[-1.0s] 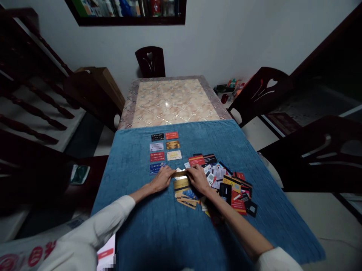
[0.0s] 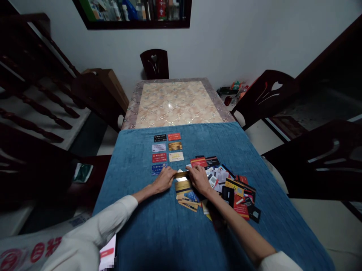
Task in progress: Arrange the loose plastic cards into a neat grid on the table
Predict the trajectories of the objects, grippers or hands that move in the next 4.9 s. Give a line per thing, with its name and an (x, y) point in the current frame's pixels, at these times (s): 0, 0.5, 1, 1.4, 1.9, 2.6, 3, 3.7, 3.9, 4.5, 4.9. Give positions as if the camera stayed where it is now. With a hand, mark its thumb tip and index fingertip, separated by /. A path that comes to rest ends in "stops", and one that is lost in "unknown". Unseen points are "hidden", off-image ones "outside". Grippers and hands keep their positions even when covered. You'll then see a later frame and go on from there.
gold card: (182, 175) (179, 174) (178, 169) (178, 163) (177, 151) (175, 145) stops
left hand: (174, 175)/(178, 176) (173, 173)/(177, 173) (172, 173)/(177, 164) (174, 169)/(176, 160) (173, 157)/(175, 148) (171, 149)/(171, 145) (172, 150)/(171, 145) (170, 149)/(172, 145) (172, 148)/(173, 144) (207, 175)/(213, 171) (220, 196)/(231, 194)
right hand: (191, 174)/(185, 167) (189, 176)/(184, 167) (186, 172)/(182, 163) (185, 168)/(181, 158) (184, 155)/(181, 146) (182, 149)/(178, 144) (182, 149)/(179, 144) (187, 149)/(183, 145) (194, 151)/(190, 148) (221, 169)/(215, 165) (233, 184)/(226, 180)

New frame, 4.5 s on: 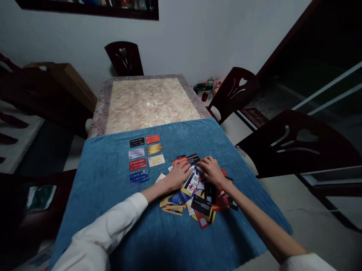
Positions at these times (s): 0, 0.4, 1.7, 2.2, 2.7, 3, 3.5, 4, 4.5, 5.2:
black card: (201, 205) (201, 205) (203, 204) (203, 206) (203, 197) (203, 193) (204, 191) (203, 188) (204, 184) (177, 164)
left hand: (189, 177)/(194, 171) (203, 196)/(212, 192) (197, 209)/(200, 200) (197, 210)/(196, 202) (194, 196)/(198, 196) (193, 192)/(200, 192) (194, 189)/(202, 188) (195, 185)/(202, 183) (197, 189)/(201, 177) (170, 171)/(173, 159)
right hand: (202, 168)/(196, 165) (214, 181)/(207, 177) (209, 199)/(204, 192) (208, 212)/(203, 201) (210, 200)/(205, 197) (210, 198)/(207, 193) (212, 197)/(206, 186) (210, 194)/(208, 182) (210, 191)/(207, 179) (182, 170)/(179, 158)

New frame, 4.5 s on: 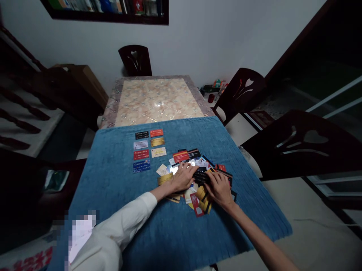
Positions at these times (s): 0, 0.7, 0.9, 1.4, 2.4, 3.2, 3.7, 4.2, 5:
black card: (202, 175) (174, 155) (162, 149) (146, 141) (140, 136) stops
left hand: (195, 179)/(199, 168) (170, 161)/(173, 150) (158, 154)/(161, 144) (143, 146)/(145, 137) (138, 141)/(139, 137) (137, 140)/(139, 137) (138, 141)/(139, 136) (137, 140)/(140, 135) (160, 155)/(166, 148)
right hand: (207, 182)/(205, 171) (181, 161)/(179, 150) (170, 154)/(167, 144) (156, 145)/(152, 136) (148, 139)/(147, 135) (148, 137)/(147, 136) (148, 137)/(146, 136) (161, 144)/(158, 142) (185, 160)/(181, 158)

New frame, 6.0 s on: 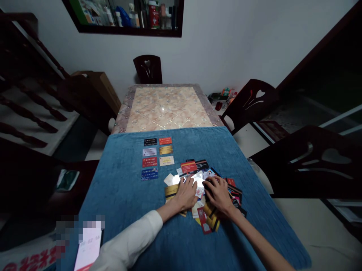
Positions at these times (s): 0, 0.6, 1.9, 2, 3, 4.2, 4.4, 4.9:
red heart card with white back: (200, 190) (198, 189) (196, 186) (195, 184) (196, 180) (195, 179) (195, 179) (193, 174)
left hand: (199, 197)/(197, 183) (199, 197)/(195, 185) (190, 187)/(192, 188) (189, 186)/(192, 186) (188, 181)/(195, 177) (191, 180)/(192, 178) (191, 180)/(191, 178) (187, 177)/(191, 167)
right hand: (206, 188)/(202, 182) (203, 189)/(197, 184) (202, 184)/(197, 183) (202, 183)/(197, 182) (205, 179)/(200, 174) (199, 185)/(200, 175) (199, 183)/(199, 174) (200, 179)/(197, 169)

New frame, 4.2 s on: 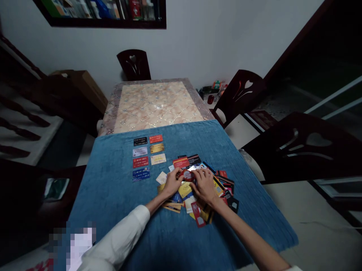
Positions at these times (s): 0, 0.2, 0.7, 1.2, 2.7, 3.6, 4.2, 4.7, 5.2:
red heart card with white back: (187, 175) (187, 175) (185, 170) (184, 164) (169, 135) stops
left hand: (183, 177)/(184, 175) (183, 177)/(183, 175) (179, 174)/(182, 164) (178, 170)/(183, 159) (166, 139)/(167, 136) (165, 139)/(166, 137) (168, 145)/(173, 138) (182, 167)/(187, 160) (184, 193)/(185, 179)
right hand: (191, 181)/(192, 171) (191, 179)/(191, 170) (192, 175)/(189, 166) (191, 169)/(187, 160) (176, 138)/(172, 133) (177, 139)/(172, 134) (193, 148)/(188, 144) (198, 168)/(192, 165) (195, 186)/(188, 177)

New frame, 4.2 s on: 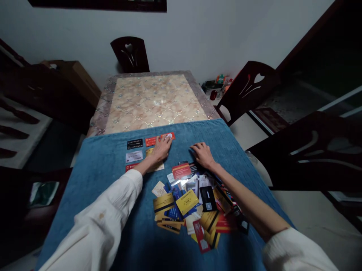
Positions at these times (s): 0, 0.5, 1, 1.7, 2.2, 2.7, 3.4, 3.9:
yellow card: (187, 202) (187, 202) (187, 202) (187, 204) (187, 204) (189, 206) (185, 189) (180, 170)
left hand: (166, 149)/(173, 141) (182, 177)/(189, 169) (184, 210)/(186, 193) (186, 217)/(184, 199) (185, 217)/(184, 202) (184, 218)/(185, 201) (179, 198)/(181, 184) (174, 178)/(175, 167)
right hand: (195, 152)/(189, 147) (201, 178)/(194, 174) (197, 201)/(189, 190) (197, 206)/(187, 192) (196, 207)/(187, 194) (197, 214)/(190, 195) (193, 195)/(188, 179) (187, 175)/(183, 163)

